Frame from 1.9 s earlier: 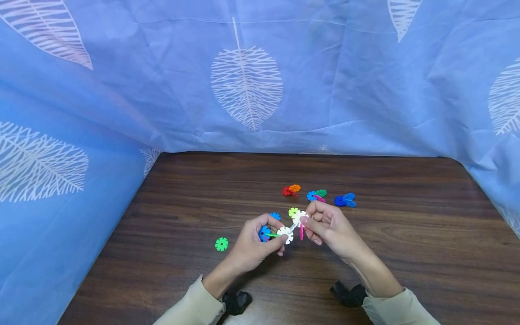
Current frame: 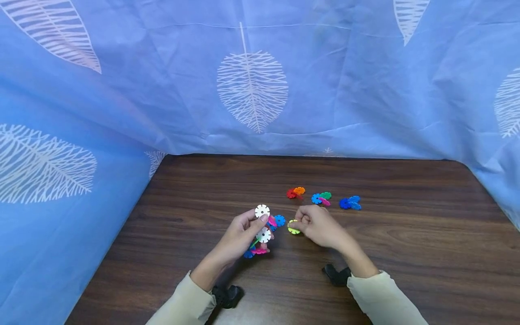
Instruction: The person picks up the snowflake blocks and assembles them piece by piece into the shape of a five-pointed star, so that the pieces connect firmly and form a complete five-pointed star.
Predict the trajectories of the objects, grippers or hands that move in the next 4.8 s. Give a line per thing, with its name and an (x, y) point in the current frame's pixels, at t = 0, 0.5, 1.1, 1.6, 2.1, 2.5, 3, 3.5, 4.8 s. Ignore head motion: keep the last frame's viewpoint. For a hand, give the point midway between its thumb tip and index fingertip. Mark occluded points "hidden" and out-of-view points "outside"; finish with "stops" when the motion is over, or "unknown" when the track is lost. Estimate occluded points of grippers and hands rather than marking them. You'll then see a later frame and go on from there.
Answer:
white, pink, green and blue snowflake block chain: (264, 235) (266, 235) (270, 235) (276, 244) (274, 247) (272, 249) (271, 253) (275, 251) (276, 250)
yellow snowflake block: (294, 227) (281, 227) (281, 226) (285, 227) (282, 228) (280, 229) (279, 232) (283, 230) (283, 228)
dark and light blue snowflake block cluster: (350, 203) (350, 203) (350, 203) (350, 203) (350, 203) (350, 203) (347, 201) (314, 203) (299, 213)
left hand: (276, 218) (278, 218) (277, 218) (280, 225) (284, 233) (286, 233) (284, 237) (289, 235) (291, 234)
right hand: (300, 226) (290, 231) (289, 229) (292, 227) (290, 228) (306, 212) (358, 196) (327, 213) (304, 220)

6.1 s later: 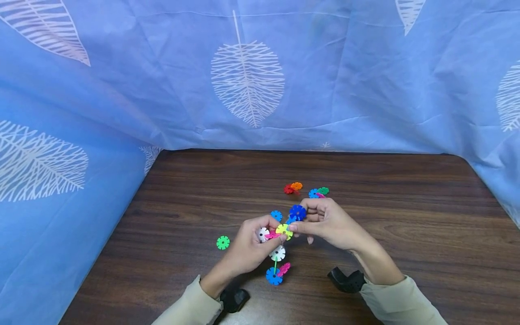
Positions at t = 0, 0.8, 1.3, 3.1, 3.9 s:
white, pink, green and blue snowflake block chain: (277, 253) (268, 248) (263, 246) (266, 240) (270, 248)
yellow snowflake block: (284, 232) (267, 227) (260, 227) (259, 224) (259, 228)
dark and light blue snowflake block cluster: (296, 216) (272, 207) (258, 206) (254, 203) (260, 212)
blue, pink and green snowflake block cluster: (318, 192) (318, 192) (318, 192) (318, 192) (308, 191)
left hand: (292, 238) (278, 213) (274, 210) (272, 208) (283, 221)
right hand: (300, 226) (278, 210) (281, 210) (293, 208) (322, 196)

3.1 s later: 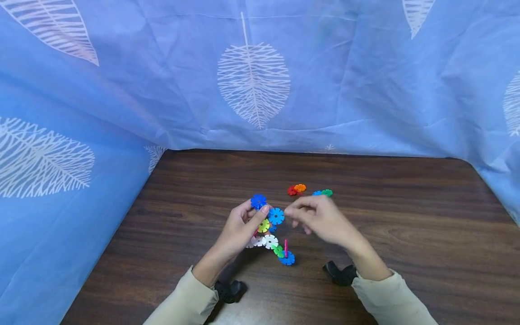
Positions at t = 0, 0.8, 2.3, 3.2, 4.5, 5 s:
white, pink, green and blue snowflake block chain: (270, 241) (274, 249) (275, 249) (274, 243) (284, 257) (277, 252)
yellow snowflake block: (263, 225) (263, 229) (265, 235) (259, 226) (266, 251) (259, 245)
dark and light blue snowflake block cluster: (258, 204) (265, 213) (257, 211) (253, 214) (252, 241) (249, 239)
light blue snowflake block: (276, 216) (281, 224) (278, 219) (271, 216) (268, 231) (261, 228)
blue, pink and green snowflake block cluster: (323, 192) (312, 192) (293, 206) (289, 210) (276, 214) (269, 210)
left hand: (277, 208) (287, 222) (283, 218) (279, 217) (279, 217) (274, 217)
right hand: (297, 209) (326, 198) (300, 210) (295, 216) (284, 216) (279, 224)

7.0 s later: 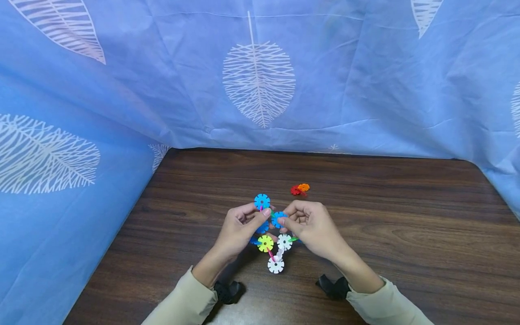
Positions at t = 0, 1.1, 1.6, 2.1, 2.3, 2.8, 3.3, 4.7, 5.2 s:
yellow snowflake block: (266, 243) (267, 248) (256, 243) (255, 248) (256, 247) (261, 251) (260, 253) (264, 240) (268, 245)
dark and light blue snowflake block cluster: (255, 241) (253, 247) (239, 242) (239, 246) (239, 245) (246, 248) (243, 249) (252, 242) (255, 246)
light blue snowflake block: (262, 227) hidden (250, 226) (250, 231) (252, 231) (256, 233) (256, 237) hidden hidden
blue, pink and green snowflake block cluster: (262, 206) (259, 210) (249, 205) (248, 209) (250, 209) (259, 213) (257, 212) (253, 208) (252, 210)
light blue snowflake block: (278, 219) (276, 219) (267, 212) (266, 217) (267, 217) (275, 223) (274, 225) (271, 212) (272, 214)
red and orange snowflake block cluster: (300, 189) (300, 189) (300, 189) (300, 189) (300, 190) (282, 202) (284, 212) (291, 206) (291, 208)
left hand: (278, 211) (281, 220) (270, 214) (269, 218) (271, 219) (279, 221) (280, 223) (274, 214) (277, 214)
right hand: (285, 223) (287, 221) (301, 205) (317, 184) (312, 189) (295, 210) (290, 205) (294, 209) (293, 213)

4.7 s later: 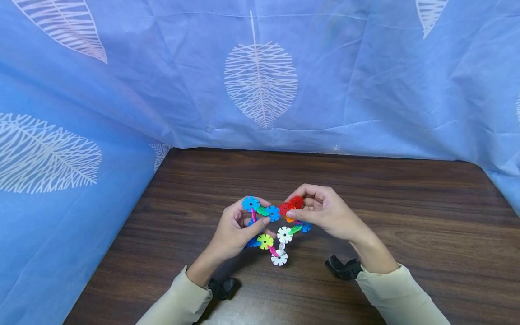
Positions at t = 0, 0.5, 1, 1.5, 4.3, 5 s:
white, pink, green and blue snowflake block chain: (284, 235) (289, 239) (292, 241) (292, 236) (267, 226) (286, 222)
yellow snowflake block: (265, 241) (269, 246) (271, 248) (276, 251) (259, 245) (279, 237)
dark and light blue snowflake block cluster: (253, 243) (256, 247) (257, 250) (256, 260) (246, 261) (267, 253)
light blue snowflake block: hidden hidden hidden (263, 238) (239, 242) (262, 234)
blue, pink and green snowflake block cluster: (253, 209) (253, 211) (254, 212) (251, 219) (229, 236) (250, 228)
light blue snowflake block: (272, 213) (273, 215) (275, 216) (274, 221) (237, 221) (256, 213)
red and orange snowflake block cluster: (292, 208) (292, 209) (296, 210) (294, 209) (241, 203) (265, 195)
left hand: (275, 215) (278, 215) (280, 217) (276, 214) (248, 218) (271, 209)
right hand: (295, 210) (294, 214) (295, 215) (293, 207) (282, 204) (289, 209)

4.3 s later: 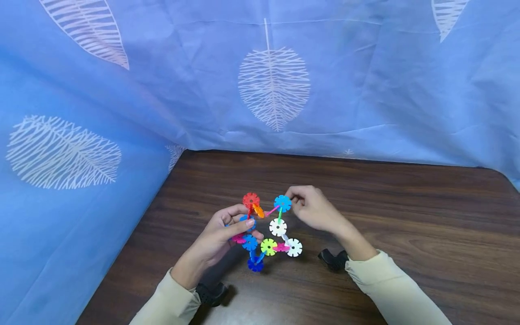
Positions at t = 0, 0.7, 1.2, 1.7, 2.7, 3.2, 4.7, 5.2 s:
white, pink, green and blue snowflake block chain: (278, 227) (297, 225) (295, 225) (297, 222) (293, 216) (292, 215) (298, 219) (302, 222)
yellow snowflake block: (269, 246) (290, 239) (292, 237) (295, 236) (293, 231) (292, 231) (295, 234) (298, 241)
dark and light blue snowflake block cluster: (256, 262) (277, 254) (280, 255) (284, 254) (287, 250) (286, 248) (288, 255) (289, 260)
light blue snowflake block: (249, 243) (272, 235) (273, 236) (275, 236) (276, 235) (276, 234) (277, 238) (280, 242)
blue, pink and green snowflake block cluster: (240, 237) (261, 230) (259, 229) (262, 230) (264, 233) (263, 232) (263, 234) (266, 237)
light blue snowflake block: (248, 222) (267, 215) (269, 215) (273, 217) (272, 220) (271, 220) (271, 221) (274, 225)
red and orange snowflake block cluster: (253, 204) (274, 197) (273, 196) (271, 196) (268, 200) (266, 200) (267, 200) (273, 203)
left hand: (258, 220) (282, 211) (283, 205) (283, 203) (281, 202) (279, 201) (281, 202) (287, 205)
right hand: (293, 207) (300, 212) (301, 214) (299, 213) (294, 216) (293, 215) (297, 208) (303, 198)

